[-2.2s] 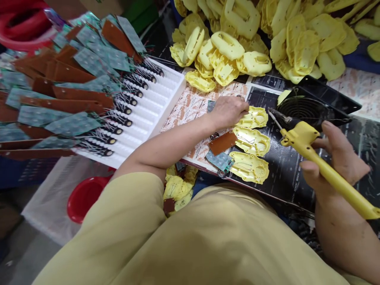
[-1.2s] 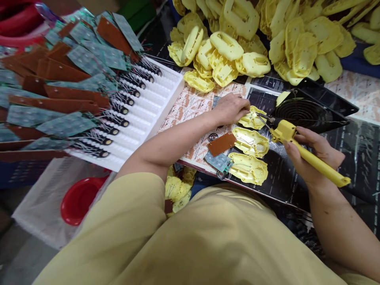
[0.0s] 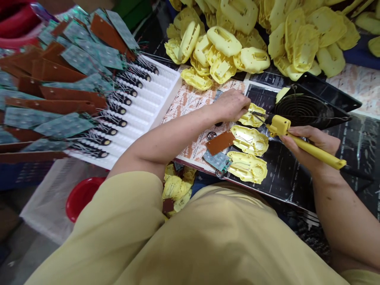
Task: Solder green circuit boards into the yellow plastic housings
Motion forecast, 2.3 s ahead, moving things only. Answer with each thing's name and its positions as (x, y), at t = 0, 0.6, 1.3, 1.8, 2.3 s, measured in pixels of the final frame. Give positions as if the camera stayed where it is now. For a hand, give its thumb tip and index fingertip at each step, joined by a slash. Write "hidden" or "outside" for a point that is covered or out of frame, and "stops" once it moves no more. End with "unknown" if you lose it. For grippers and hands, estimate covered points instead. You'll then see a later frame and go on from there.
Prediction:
yellow soldering iron: (286, 132) (299, 136) (293, 139) (282, 138) (299, 142)
right hand: (277, 138)/(287, 134) (288, 141)/(304, 124) (282, 143)/(296, 126) (276, 142)/(281, 141) (286, 149)/(297, 145)

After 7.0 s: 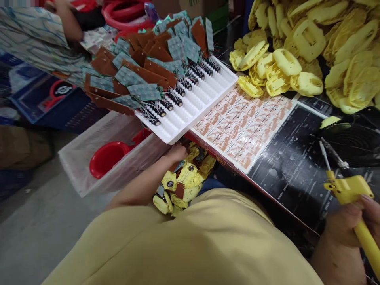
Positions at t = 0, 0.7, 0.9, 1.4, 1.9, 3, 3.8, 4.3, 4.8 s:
yellow soldering iron: (354, 198) (370, 205) (370, 206) (308, 175) (349, 196) (336, 208) (335, 210) (312, 186) (311, 190)
yellow plastic housing: (308, 83) (305, 87) (288, 109) (280, 166) (301, 174) (303, 198) (301, 199) (283, 185) (275, 185)
yellow plastic housing: (287, 62) (283, 62) (281, 75) (274, 132) (274, 167) (294, 176) (294, 176) (291, 162) (284, 162)
yellow plastic housing: hidden hidden hidden (242, 130) (242, 126) (243, 137) (265, 136) (280, 136) (278, 134)
yellow plastic housing: hidden hidden hidden hidden (260, 124) (257, 126) (272, 117) (278, 113) (278, 113)
left hand: (197, 160)/(195, 160) (294, 100)/(306, 77) (277, 120)/(281, 101) (266, 175)/(284, 150) (253, 154)/(279, 147) (258, 82)/(256, 85) (275, 137)/(276, 119) (284, 157)/(289, 140) (281, 164)/(286, 151)
right hand: (342, 204)/(365, 200) (356, 207)/outside (353, 209)/outside (284, 185)/(284, 179) (315, 191)/(317, 190) (303, 208)/(310, 205) (300, 209)/(309, 204) (288, 195)/(294, 191) (286, 197)/(296, 190)

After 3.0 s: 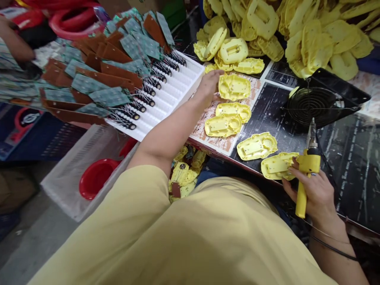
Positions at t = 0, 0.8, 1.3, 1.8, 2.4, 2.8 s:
yellow soldering iron: (308, 167) (307, 168) (285, 153) (282, 156) (278, 157) (276, 158)
yellow plastic housing: (279, 165) (278, 167) (260, 159) (254, 159) stops
yellow plastic housing: (256, 146) (256, 146) (260, 135) (258, 136) (256, 133) (256, 133)
yellow plastic housing: (223, 125) (244, 120) (254, 116) (252, 112) stops
yellow plastic housing: (233, 112) (244, 99) (247, 94) stops
left hand: (221, 66)/(224, 71) (250, 118)/(250, 101) (260, 134)/(263, 117) (258, 140)/(262, 128) (145, 85)/(147, 90) (162, 66)/(171, 82)
right hand: (283, 175)/(287, 170) (282, 177)/(285, 169) (267, 167)/(270, 161) (267, 169)/(268, 158) unknown

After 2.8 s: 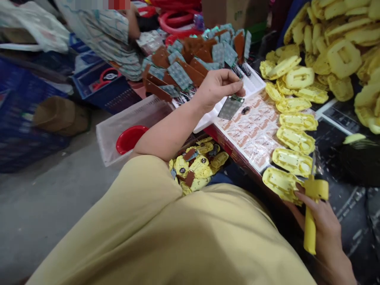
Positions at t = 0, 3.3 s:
yellow soldering iron: (315, 194) (346, 233)
green circuit board: (230, 108) (256, 153)
left hand: (246, 76)/(239, 88) (280, 173)/(276, 176)
right hand: (291, 194)/(297, 184) (329, 235)/(358, 238)

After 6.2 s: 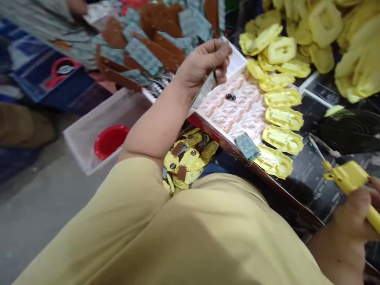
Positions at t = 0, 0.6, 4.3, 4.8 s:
yellow soldering iron: (351, 182) (342, 180) hidden hidden
brown-backed green circuit board: (204, 90) hidden (258, 136) (255, 134)
left hand: (219, 46)/(231, 56) (272, 136)/(275, 140) (268, 116)/(265, 121) (177, 52)/(171, 62)
right hand: (351, 184)/(372, 173) (330, 184)/(363, 178) unknown

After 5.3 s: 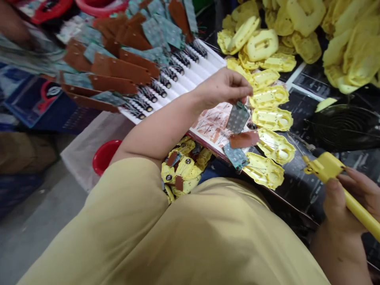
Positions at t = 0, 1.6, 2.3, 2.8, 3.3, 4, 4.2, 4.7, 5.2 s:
yellow soldering iron: (330, 173) hidden (332, 160) hidden hidden (324, 151) (336, 151) (326, 151) (329, 153)
green circuit board: (238, 118) hidden hidden hidden hidden (244, 112) stops
left hand: (250, 96)/(247, 100) (271, 122)/(274, 124) (271, 121)/(273, 125) (275, 120)/(276, 123) stops

